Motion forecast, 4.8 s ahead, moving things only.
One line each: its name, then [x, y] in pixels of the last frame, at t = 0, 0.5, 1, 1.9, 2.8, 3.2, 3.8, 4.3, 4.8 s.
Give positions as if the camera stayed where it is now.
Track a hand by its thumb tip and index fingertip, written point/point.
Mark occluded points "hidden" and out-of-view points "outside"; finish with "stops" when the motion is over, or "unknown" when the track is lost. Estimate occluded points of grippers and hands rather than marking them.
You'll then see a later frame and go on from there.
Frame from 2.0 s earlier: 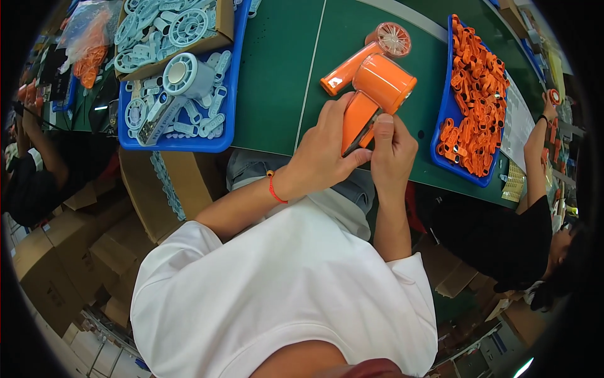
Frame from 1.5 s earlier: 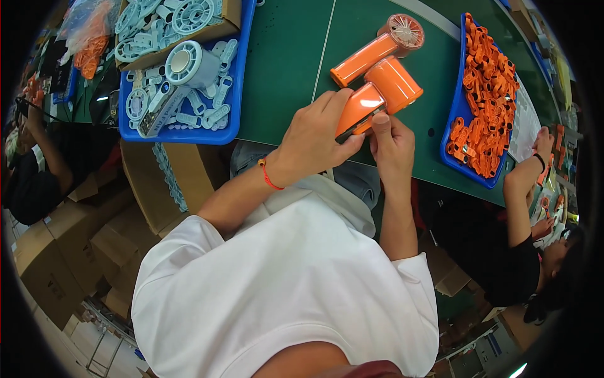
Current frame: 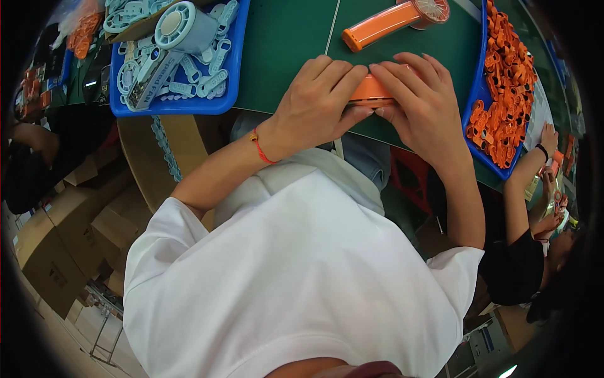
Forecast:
orange handheld fan: [382, 87] [379, 95] [386, 89] [473, 117] [381, 95] [383, 99] [393, 118] [406, 51] outside
left hand: [366, 110]/[365, 72] [376, 113]/[365, 79] [371, 116]/[365, 73] [336, 104]/[346, 96] [372, 115]/[393, 85] [380, 88]/[405, 71] [381, 97]/[384, 86] [417, 92]/[391, 47] outside
right hand: [385, 104]/[376, 67] [386, 112]/[383, 75] [390, 103]/[398, 69] [416, 105]/[444, 76] [382, 127]/[398, 86] [389, 112]/[406, 86] [391, 115]/[408, 91] [411, 130]/[415, 82] unknown

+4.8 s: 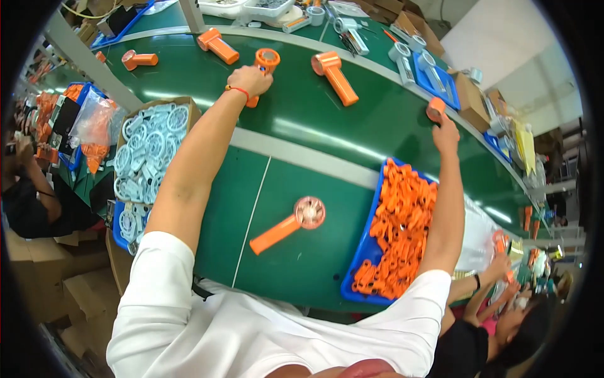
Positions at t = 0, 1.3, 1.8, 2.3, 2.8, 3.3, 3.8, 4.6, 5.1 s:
orange handheld fan: [261, 74] [305, 101] stops
orange handheld fan: [334, 77] [273, 184] [278, 195] stops
orange handheld fan: [438, 113] [338, 230] stops
orange handheld fan: [218, 45] [218, 45] [265, 50] [255, 110] [245, 251] [243, 261] [273, 261] [278, 266] [276, 275]
small orange plastic cover: hidden hidden hidden [380, 246] [296, 265] [301, 270] [283, 275] [284, 275] [283, 282]
left hand: [269, 75]/[254, 78] [256, 191]/[251, 161] [280, 43]/[254, 56] [262, 18]/[262, 18] [254, 270]/[256, 239] [250, 281]/[256, 244] [281, 293]/[269, 239] [278, 290]/[276, 254] [276, 292]/[273, 259]
right hand: [437, 125]/[439, 115] [357, 226]/[373, 210] [391, 184]/[392, 177] [388, 239]/[388, 233] [298, 267]/[293, 257] [304, 273]/[301, 262] [283, 275]/[291, 264] [284, 274]/[292, 269] [265, 280]/[278, 252]

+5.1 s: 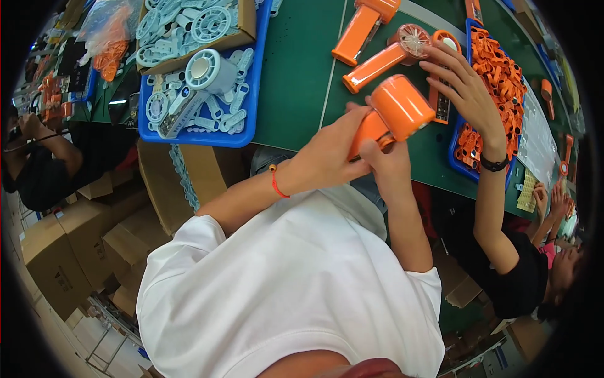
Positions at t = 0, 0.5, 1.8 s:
orange handheld fan: [389, 118] [378, 159] [353, 136]
left hand: [373, 160]/[369, 109] [340, 194]/[344, 196] [347, 150]/[358, 124]
right hand: [365, 136]/[372, 103] [354, 148]/[362, 133] [363, 151]/[372, 121]

